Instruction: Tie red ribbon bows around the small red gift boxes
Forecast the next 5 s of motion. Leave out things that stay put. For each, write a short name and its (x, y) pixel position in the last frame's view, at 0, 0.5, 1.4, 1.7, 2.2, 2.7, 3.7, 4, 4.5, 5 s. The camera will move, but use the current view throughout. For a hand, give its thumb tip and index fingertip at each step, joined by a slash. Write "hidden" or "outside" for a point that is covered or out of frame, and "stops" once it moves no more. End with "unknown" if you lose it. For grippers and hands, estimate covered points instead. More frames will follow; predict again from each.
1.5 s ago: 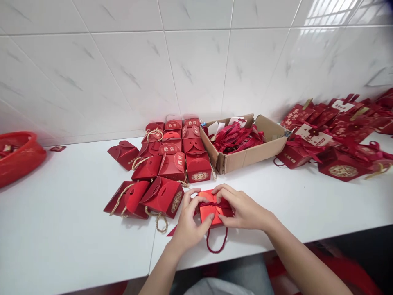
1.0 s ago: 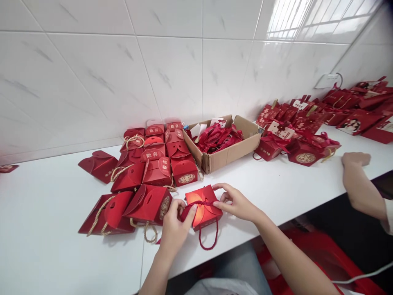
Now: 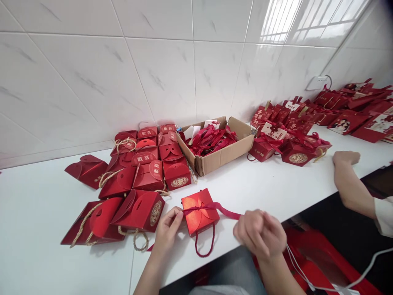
red gift box with red cord handle: (200, 211) (200, 214) (200, 213) (201, 214) (202, 215) (203, 218) (198, 222) (200, 220) stops
red satin ribbon: (210, 207) (201, 210) (198, 210) (199, 210) (205, 208) (207, 205) (201, 202) (202, 200) (199, 203) (199, 203)
left hand: (184, 210)/(181, 222) (180, 212)/(180, 223) (191, 213)/(178, 227) (187, 212)/(173, 226) (187, 211)/(180, 206) (207, 199)/(208, 201) (204, 198)/(208, 199) (192, 195)/(192, 186) (197, 209)/(194, 206) (196, 205)/(196, 204)
right hand: (264, 212)/(257, 252) (253, 224)/(248, 271) (209, 204)/(224, 212) (212, 206)/(225, 216) (224, 205)/(219, 206) (206, 206)/(202, 201) (201, 212)/(202, 219) (201, 207)/(208, 217) (204, 207)/(209, 198) (203, 208)/(197, 208)

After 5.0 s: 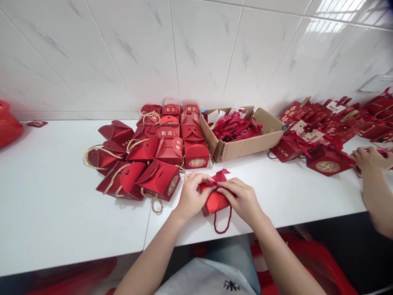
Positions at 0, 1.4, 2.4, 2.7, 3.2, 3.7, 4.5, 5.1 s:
red satin ribbon: (217, 184) (218, 187) (215, 189) (213, 190) (215, 191) (215, 192) stops
left hand: (213, 185)/(212, 184) (211, 189)/(217, 188) (208, 185)/(213, 179) (206, 188)/(211, 178) (205, 188)/(208, 189) (208, 187)/(211, 190) (214, 194)/(205, 190) (215, 191)/(199, 191)
right hand: (221, 189)/(214, 188) (229, 185)/(225, 181) (222, 189)/(215, 186) (226, 192)/(215, 193) (227, 193)/(221, 186) (223, 197)/(222, 194) (223, 191)/(222, 193) (225, 191)/(221, 194)

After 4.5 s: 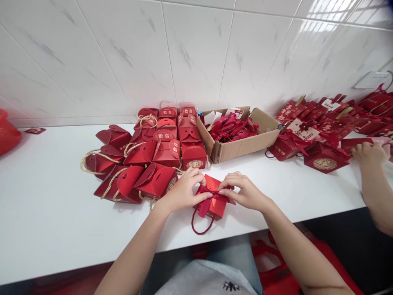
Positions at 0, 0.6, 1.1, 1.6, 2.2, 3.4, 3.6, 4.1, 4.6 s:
left hand: (212, 195)/(202, 191) (212, 192)/(196, 193) (209, 185)/(194, 194) (215, 195)/(201, 193) (212, 197)/(208, 187) (215, 203)/(208, 186) (213, 192)/(205, 186) (212, 194)/(204, 187) (211, 184)/(198, 187)
right hand: (220, 192)/(219, 194) (222, 192)/(219, 195) (224, 189)/(226, 192) (222, 193)/(224, 193) (222, 186)/(225, 186) (211, 195)/(214, 194) (214, 193)/(215, 193) (213, 192)/(213, 195) (213, 192)/(212, 194)

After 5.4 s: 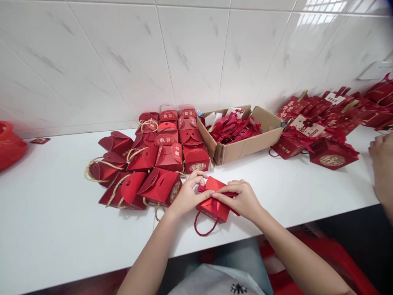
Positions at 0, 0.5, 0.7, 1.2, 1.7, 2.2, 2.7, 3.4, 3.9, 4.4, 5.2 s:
red gift box with red cord handle: (216, 201) (215, 205) (217, 207) (224, 206) (300, 158) stops
red satin ribbon: (214, 197) (214, 200) (216, 203) (218, 202) (301, 149) stops
red gift box with twine handle: (124, 190) (124, 190) (124, 190) (124, 190) (124, 190) (120, 194) (188, 244) (217, 178) stops
red satin ribbon: hidden hidden hidden hidden hidden hidden hidden (240, 121) (266, 91) (257, 132) (239, 206)
left hand: (212, 191)/(200, 191) (212, 191)/(200, 195) (213, 192)/(202, 192) (197, 224)/(196, 209) (174, 228)/(169, 220) (133, 202)/(88, 191) (176, 278)/(160, 214) (197, 212)/(188, 192) (194, 209)/(187, 194) (192, 205)/(190, 198) (200, 208)/(196, 213)
right hand: (214, 195)/(214, 196) (215, 202)/(217, 207) (213, 200)/(214, 201) (216, 226)/(230, 190) (267, 198)/(297, 188) (267, 198)/(287, 185) (265, 196)/(281, 185) (244, 124)/(239, 121) (280, 78)/(274, 79) unknown

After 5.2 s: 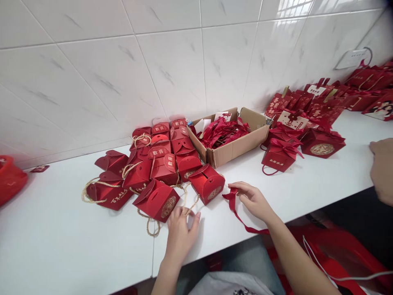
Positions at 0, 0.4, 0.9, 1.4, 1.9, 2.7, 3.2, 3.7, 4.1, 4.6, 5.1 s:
red satin ribbon: (235, 208) (219, 222) (235, 224) (233, 225) (224, 238) (235, 221) (234, 220) (235, 222) (233, 223) (233, 226) (231, 221)
left hand: (198, 215)/(195, 220) (220, 229)/(216, 213) (237, 245)/(237, 254) (236, 248)/(232, 231) (216, 216)/(212, 225) (214, 198)/(207, 174) (214, 198)/(208, 177) (215, 200)/(208, 179) unknown
right hand: (238, 194)/(228, 187) (225, 215)/(219, 217) (234, 200)/(237, 195) (226, 201)/(228, 186) (214, 226)/(215, 217) (223, 189)/(227, 198) (218, 185)/(223, 195) (217, 188)/(223, 197) (216, 187)/(221, 197) (217, 190)/(226, 197) (218, 191)/(216, 187)

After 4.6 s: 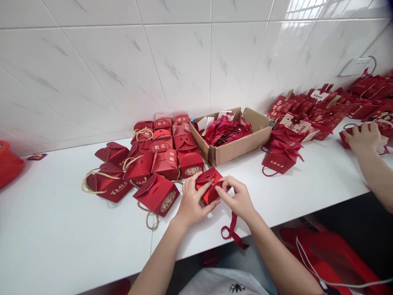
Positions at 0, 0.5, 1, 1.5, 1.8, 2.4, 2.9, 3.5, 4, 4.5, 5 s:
red gift box with twine handle: (209, 185) (209, 187) (206, 182) (206, 182) (207, 180) (206, 182) (206, 183) (206, 183) (206, 183) (204, 185) (204, 193)
red satin ribbon: (233, 223) (231, 218) (219, 177) (223, 173) (221, 180) (222, 183) (222, 184) (201, 171) (198, 172) (198, 174) (198, 182)
left hand: (217, 200)/(212, 182) (217, 201)/(213, 182) (218, 198)/(207, 176) (202, 176)/(197, 174) (199, 173)/(196, 170) (196, 171)/(197, 162) (193, 171)/(191, 178) (142, 148)/(146, 151) (134, 156)/(138, 157) (138, 157)/(134, 149) (126, 164)/(120, 159)
right hand: (218, 187)/(227, 195) (220, 187)/(218, 184) (289, 136)/(298, 130) (221, 150)/(223, 147) (207, 165)/(208, 161) (202, 169)/(204, 166) (198, 170)/(203, 167) (226, 231)/(220, 227) (241, 193)/(242, 186) (258, 166)/(262, 170) (266, 151)/(268, 154)

